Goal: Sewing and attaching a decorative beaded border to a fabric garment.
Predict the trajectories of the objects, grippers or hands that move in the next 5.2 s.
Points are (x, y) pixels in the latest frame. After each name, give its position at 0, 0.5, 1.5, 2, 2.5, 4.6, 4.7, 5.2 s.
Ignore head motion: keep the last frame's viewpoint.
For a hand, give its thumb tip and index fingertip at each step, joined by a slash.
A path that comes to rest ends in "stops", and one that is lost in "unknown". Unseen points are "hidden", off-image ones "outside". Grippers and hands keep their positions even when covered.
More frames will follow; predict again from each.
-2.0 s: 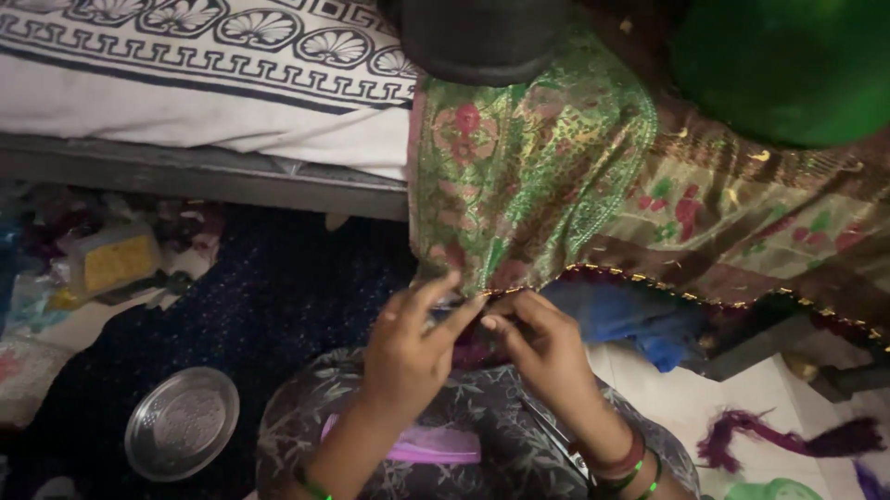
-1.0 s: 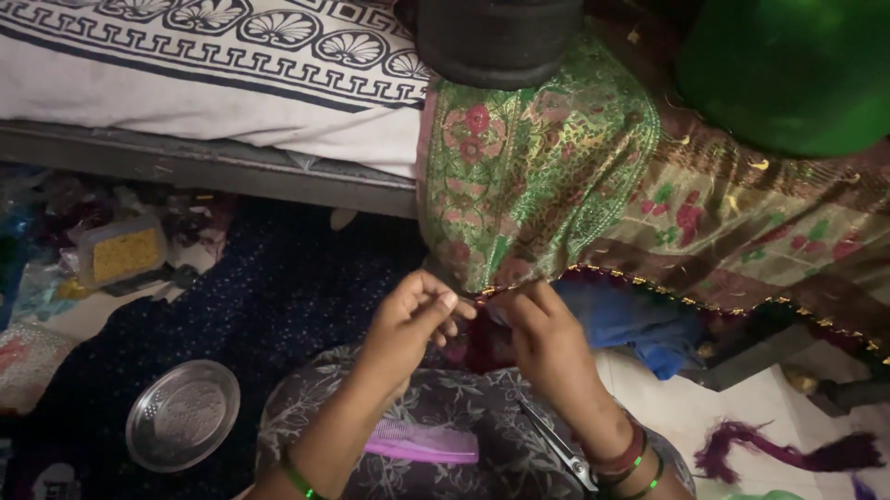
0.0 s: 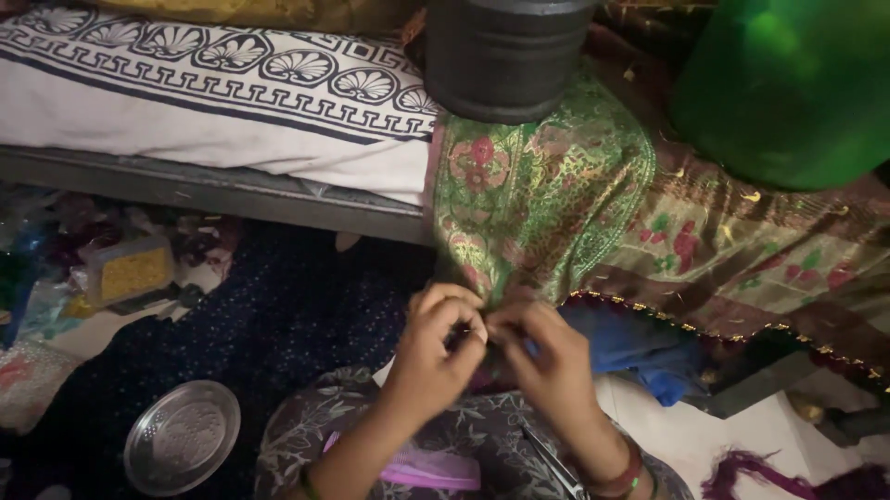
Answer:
maroon tassel thread bundle: (487, 364) (483, 348) (483, 348) (483, 348) hidden (492, 379) (525, 402) (499, 382)
left hand: (479, 333)/(471, 327) (468, 322)/(463, 321) (469, 307)/(466, 307) (464, 323)/(459, 321) (450, 320)/(448, 323) (491, 346)/(504, 355) (513, 357)/(527, 366) (477, 314)/(472, 282)
right hand: (496, 335)/(494, 320) (521, 333)/(523, 325) unknown

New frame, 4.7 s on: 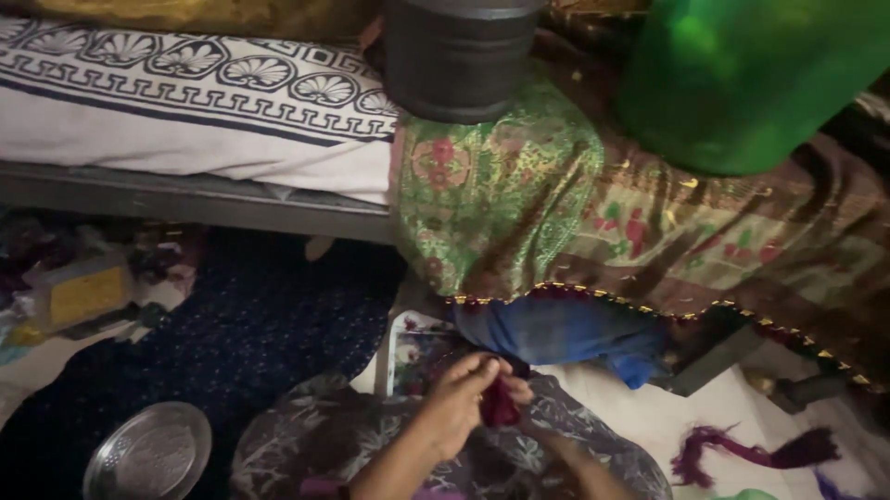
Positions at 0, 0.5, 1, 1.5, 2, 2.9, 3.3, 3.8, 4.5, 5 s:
green and brown brocade sari with beaded edge: (496, 206) (496, 206) (503, 225) (498, 223) (506, 220) stops
maroon tassel thread bundle: (499, 403) (475, 386) (451, 370) (451, 370) (451, 370) (451, 370) (451, 370) (451, 370) (449, 362) (447, 356)
left hand: (488, 361)/(502, 369) (451, 320)/(446, 290) (422, 308)/(424, 286) (426, 310)/(420, 297) (455, 327)/(455, 315) (433, 335)/(427, 331) (422, 330)/(429, 297) (423, 319)/(435, 308) (444, 336)/(448, 342) (439, 324)/(453, 330)
right hand: (543, 477)/(535, 443) (560, 405)/(556, 400) (505, 362)/(505, 348) (472, 321)/(470, 315) (490, 355)/(487, 341) (473, 347)/(464, 334) (472, 342)/(467, 336) (471, 351)/(465, 330) (459, 333)/(462, 314) (484, 311)/(502, 304)

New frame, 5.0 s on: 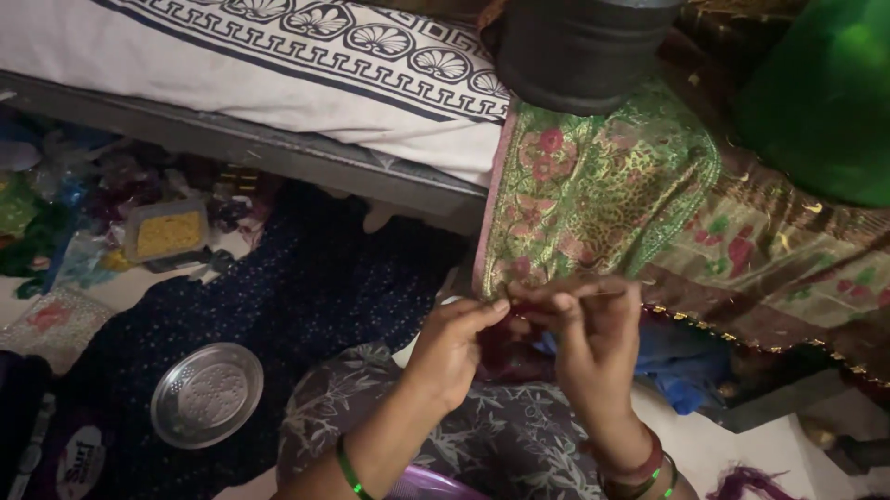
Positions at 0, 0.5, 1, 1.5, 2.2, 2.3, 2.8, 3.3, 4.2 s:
pink plastic comb: (431, 485) (431, 485) (431, 485) (431, 485) (399, 465) (422, 455) (576, 335) (565, 364) (544, 355)
maroon tassel thread bundle: (498, 337) (496, 336) (494, 335) (523, 332) (510, 318) (496, 321) (491, 323) (485, 325) (482, 323)
left hand: (499, 305)/(512, 313) (497, 325)/(502, 323) (489, 319)/(500, 320) (504, 311)/(500, 313) (518, 295)/(527, 313) (512, 298)/(523, 313) (504, 305)/(507, 314) (499, 297)/(501, 311) (494, 301)/(496, 315)
right hand: (557, 298)/(576, 293) (576, 340)/(591, 330) (522, 307)/(501, 317) (508, 333)/(494, 343) (430, 479)/(422, 454) (471, 464)/(456, 443) (590, 380)/(563, 351) (581, 371)/(555, 344) (572, 374)/(543, 336)

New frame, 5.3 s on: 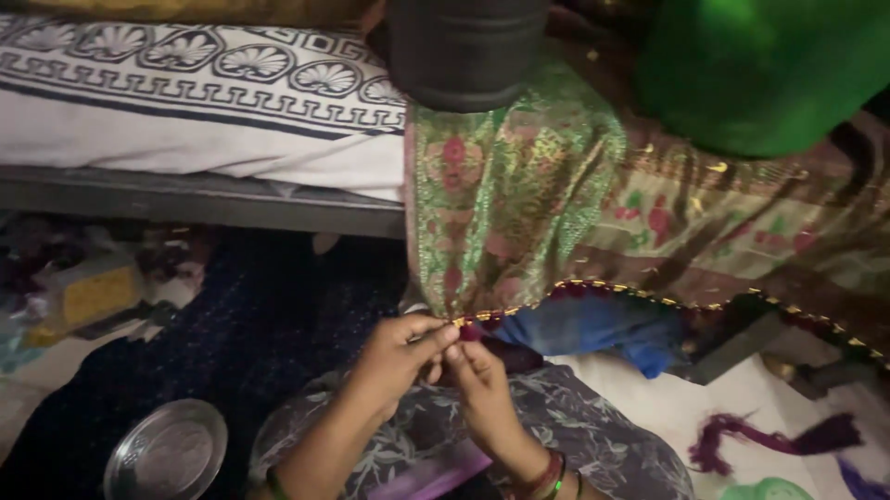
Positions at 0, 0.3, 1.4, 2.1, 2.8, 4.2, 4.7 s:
maroon tassel thread bundle: (466, 336) (458, 346) (433, 326) (437, 330) (441, 334) hidden hidden
left hand: (451, 333)/(459, 343) (443, 331)/(453, 328) (420, 319)/(428, 318) (434, 335)/(447, 326) (431, 325)/(444, 328) (432, 334)/(437, 329) (409, 325)/(411, 321)
right hand: (455, 349)/(440, 358) (489, 364)/(496, 350) (636, 373)/(614, 372) (443, 407)/(411, 348) (508, 414)/(496, 383) (452, 339)/(448, 317) (407, 309)/(403, 298)

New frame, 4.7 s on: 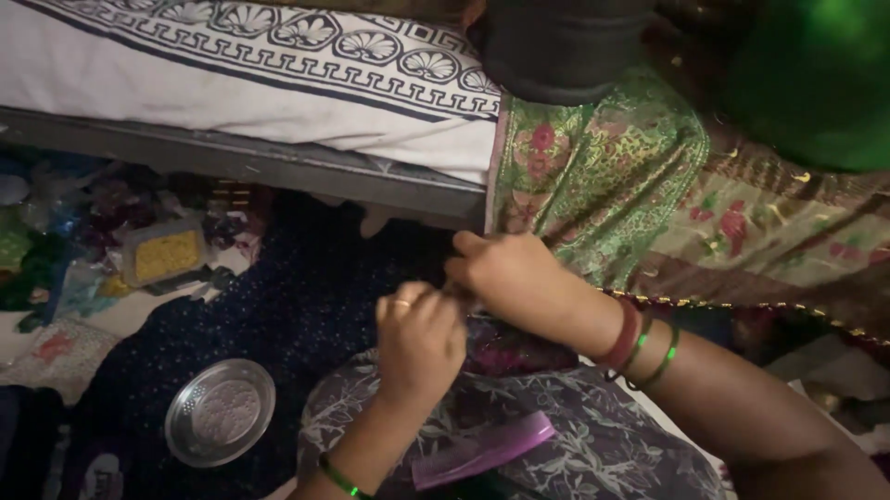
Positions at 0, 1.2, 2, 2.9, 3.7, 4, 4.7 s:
green and brown brocade sari with beaded edge: (595, 194) (587, 195) (580, 192) stops
left hand: (466, 310)/(468, 305) (482, 310)/(482, 306) (483, 316)/(478, 313) (469, 304)/(467, 301) (474, 311)/(472, 310) (474, 313)/(472, 310) (493, 340)/(490, 326)
right hand: (466, 293)/(462, 282) (500, 300)/(497, 284) (496, 307)/(489, 307) (492, 307)/(493, 307) (496, 320)/(482, 298) (497, 318)/(487, 298) (503, 313)/(504, 311)

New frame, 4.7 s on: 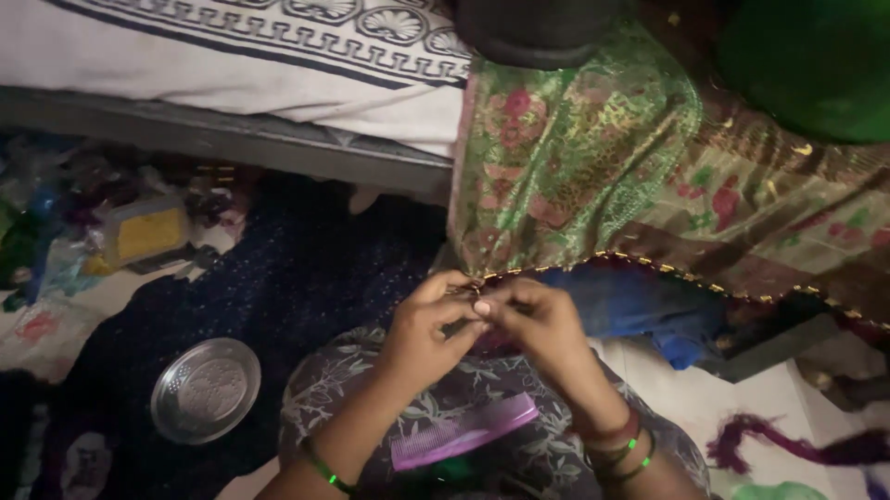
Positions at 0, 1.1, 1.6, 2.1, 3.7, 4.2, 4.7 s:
green and brown brocade sari with beaded edge: (567, 167) (564, 175) (555, 169) (559, 172) (545, 130) (559, 109) (550, 148)
black-handled metal scissors: hidden hidden hidden hidden outside (570, 499) (551, 492)
left hand: (481, 324)/(478, 310) (447, 278)/(444, 281) (460, 286)/(460, 284) (474, 299)/(466, 291) (430, 245)/(423, 245) (450, 249)/(449, 250) (433, 270)/(424, 274)
right hand: (492, 297)/(493, 294) (512, 317)/(493, 296) (478, 285)/(476, 260) (489, 296)/(482, 277) unknown

